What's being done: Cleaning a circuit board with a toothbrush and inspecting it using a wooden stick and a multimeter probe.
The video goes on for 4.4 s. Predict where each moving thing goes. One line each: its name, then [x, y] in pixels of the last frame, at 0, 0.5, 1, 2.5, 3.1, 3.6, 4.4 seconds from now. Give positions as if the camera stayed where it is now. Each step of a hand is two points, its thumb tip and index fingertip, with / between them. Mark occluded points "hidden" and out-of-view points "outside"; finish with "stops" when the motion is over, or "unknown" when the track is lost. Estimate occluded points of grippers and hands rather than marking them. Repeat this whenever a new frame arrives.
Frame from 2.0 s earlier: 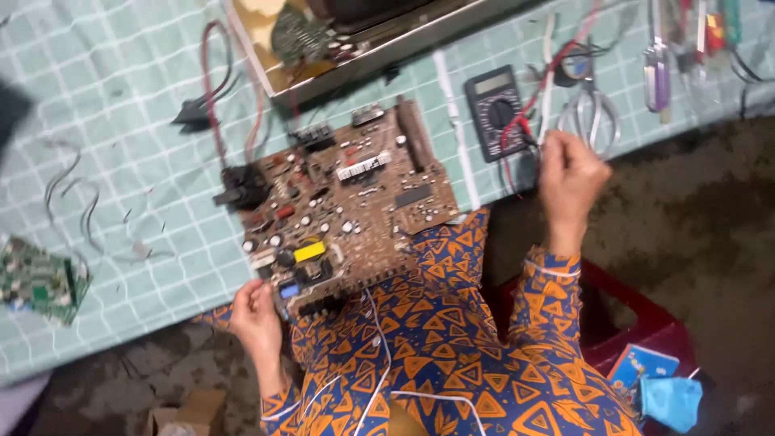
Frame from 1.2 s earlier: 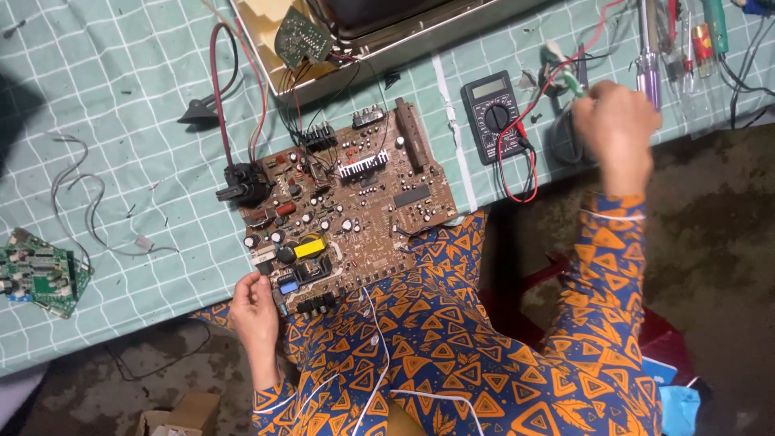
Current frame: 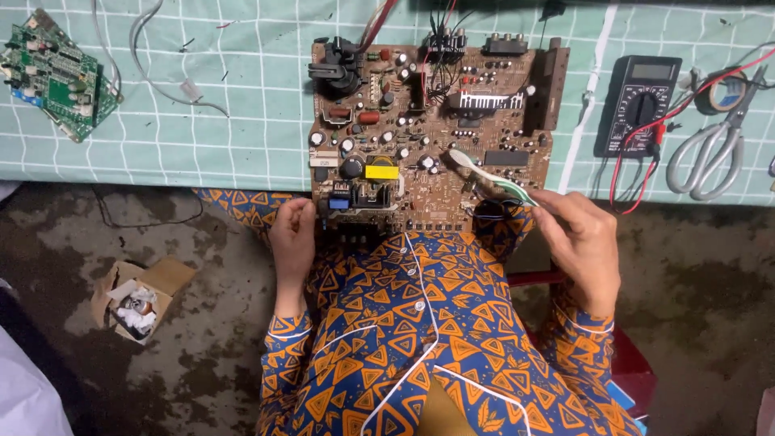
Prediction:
white and green toothbrush: [499, 183] [457, 214] [465, 215] [507, 191] [502, 194] [435, 223] [364, 243]
left hand: [306, 205]/[309, 204] [308, 209]/[321, 209] [312, 211]/[327, 207] [312, 210]/[322, 226] [312, 212]/[328, 217] [313, 212]/[326, 221] [316, 213]/[333, 214]
right hand: [534, 208]/[530, 195] [492, 240]/[487, 228] [498, 238]/[494, 230] [564, 219]/[542, 201] [557, 219]/[533, 204] [477, 231]/[460, 218] [420, 241]/[401, 241]

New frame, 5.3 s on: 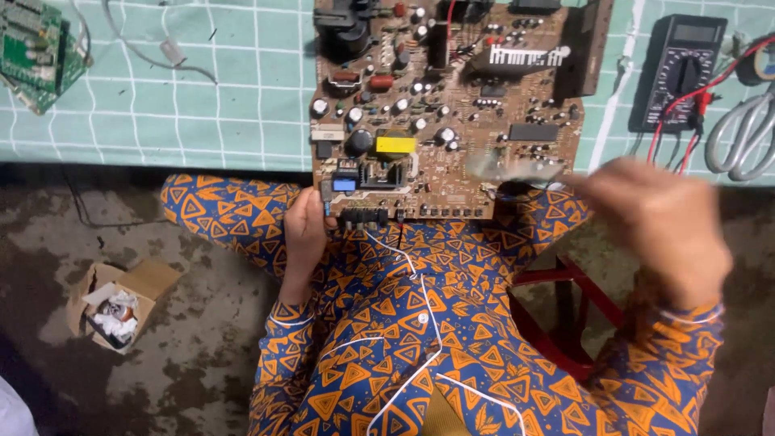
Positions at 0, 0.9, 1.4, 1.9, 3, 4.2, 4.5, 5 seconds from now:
white and green toothbrush: [545, 176] [611, 99] [602, 39] [577, 4] [659, 95] [536, 168] [468, 117] [439, 61]
left hand: [314, 193]/[328, 212] [314, 194]/[321, 216] [306, 195]/[325, 211] [303, 197]/[324, 207] [300, 197]/[312, 208] [306, 202]/[311, 221] [314, 197]/[318, 221] [321, 199]/[327, 219]
right hand: [590, 195]/[568, 177] [642, 113]/[637, 109] [638, 60]/[627, 65] [608, 23]/[600, 28] [694, 120]/[692, 104] [585, 194]/[581, 170] [526, 128]/[503, 118] [491, 78]/[477, 64]

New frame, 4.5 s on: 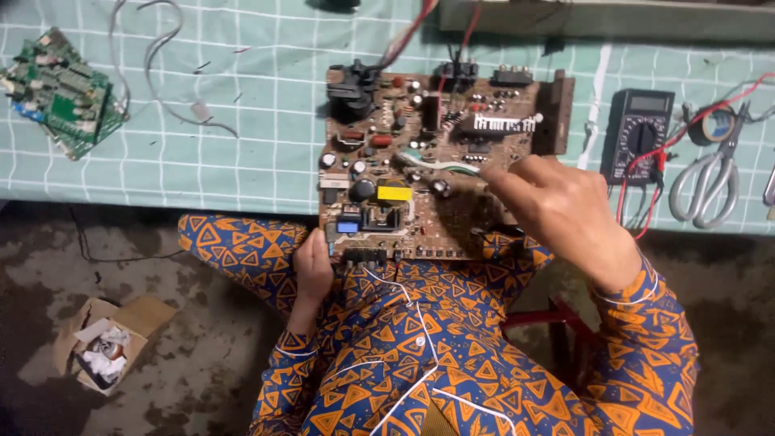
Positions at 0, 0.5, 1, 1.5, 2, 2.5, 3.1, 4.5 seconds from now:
white and green toothbrush: [458, 167] [433, 123] [416, 132] [339, 207] [229, 109] [274, 83] [257, 105] [278, 170]
left hand: [318, 234]/[320, 256] [325, 236]/[329, 254] [325, 235]/[330, 254] [287, 254]/[298, 229] [216, 145]/[229, 132] [257, 86]/[262, 85] [237, 116]/[240, 99] [256, 176]/[261, 168]
right hand: [508, 178]/[488, 169] [476, 138]/[464, 126] [459, 131]/[444, 124] [363, 231]/[360, 216] [402, 260]/[402, 243] [494, 250]/[504, 232] [480, 238]/[488, 221] [475, 240]/[478, 224]

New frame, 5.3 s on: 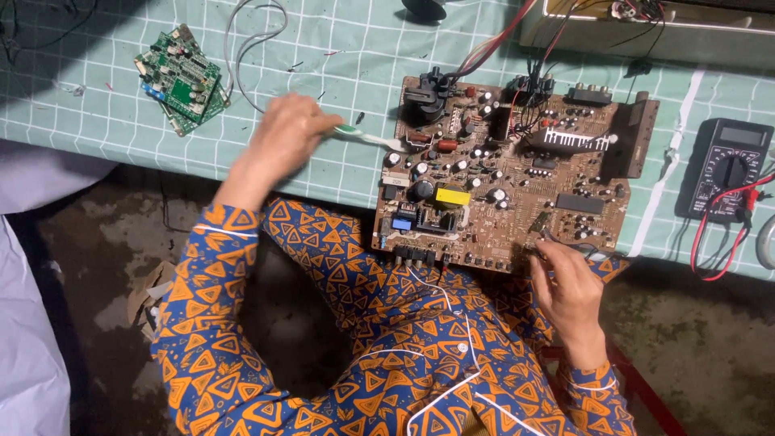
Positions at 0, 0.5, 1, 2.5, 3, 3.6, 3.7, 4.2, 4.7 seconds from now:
white and green toothbrush: [349, 132] [304, 129] [346, 168] [345, 248] [348, 254] [523, 279] [585, 278] [530, 256] [534, 259]
left hand: [327, 129]/[338, 131] [282, 139]/[289, 130] [321, 167]/[325, 166] [325, 259]/[333, 245] [320, 267]/[330, 258] [475, 293]/[483, 289] [490, 296]/[498, 284] [484, 310]/[483, 290] [467, 270]/[490, 279]
right hand: [534, 257]/[538, 242] [533, 255]/[536, 241] [530, 256]/[534, 244] [522, 251]/[521, 240] [520, 250]/[520, 241] [487, 282]/[479, 275] [546, 279]/[531, 276] [554, 281]/[542, 250] [553, 286]/[542, 254]

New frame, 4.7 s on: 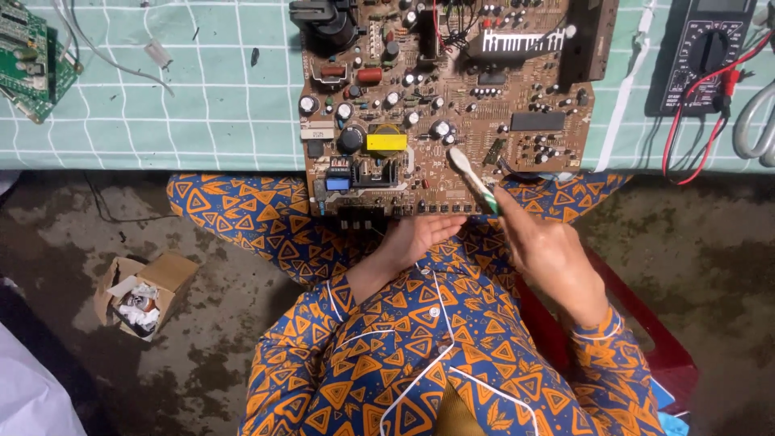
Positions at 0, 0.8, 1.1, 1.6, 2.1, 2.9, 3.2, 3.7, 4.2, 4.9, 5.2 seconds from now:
white and green toothbrush: [488, 196] [465, 218] [459, 199] [454, 203] [413, 207] [516, 224] [544, 220] [585, 192] [618, 155] [596, 89] [484, 109]
left hand: [426, 214]/[453, 217] [442, 211]/[462, 217] [455, 309]/[450, 303] [451, 295]/[442, 287] [333, 228]/[319, 215] [446, 237]/[445, 223] [452, 235]/[448, 221] [530, 198]/[532, 148] [467, 177]/[464, 174] [441, 188]/[457, 178] [445, 201]/[460, 194]
right hand: [511, 223]/[496, 189] [508, 240]/[462, 208] [508, 225]/[461, 193] [505, 225]/[460, 190] [464, 223]/[422, 202] [538, 253]/[524, 221] [563, 245]/[552, 216] [598, 226]/[600, 191] [626, 185]/[626, 157] [628, 137]/[615, 95] [539, 141]/[506, 113]

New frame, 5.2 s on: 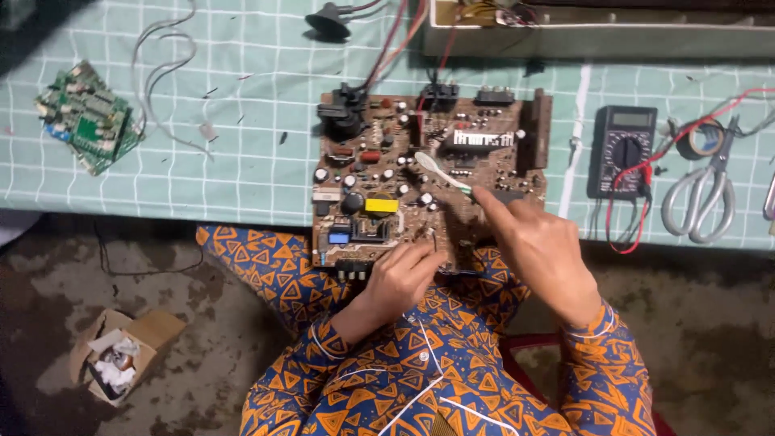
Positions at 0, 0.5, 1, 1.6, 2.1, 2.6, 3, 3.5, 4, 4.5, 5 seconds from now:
white and green toothbrush: [463, 188] [468, 189] [467, 185] [494, 218] [480, 216] [491, 217] [500, 213] [547, 185] [538, 143] [527, 124] [564, 119]
right hand: [505, 213]/[479, 191] [514, 216]/[486, 193] [503, 219]/[483, 194] [535, 254]/[511, 215] [519, 243]/[497, 212] [531, 246]/[507, 211] [537, 234]/[515, 209] [578, 220]/[559, 186] [581, 168]/[554, 152] [572, 149]/[544, 141] [605, 135]/[591, 136]

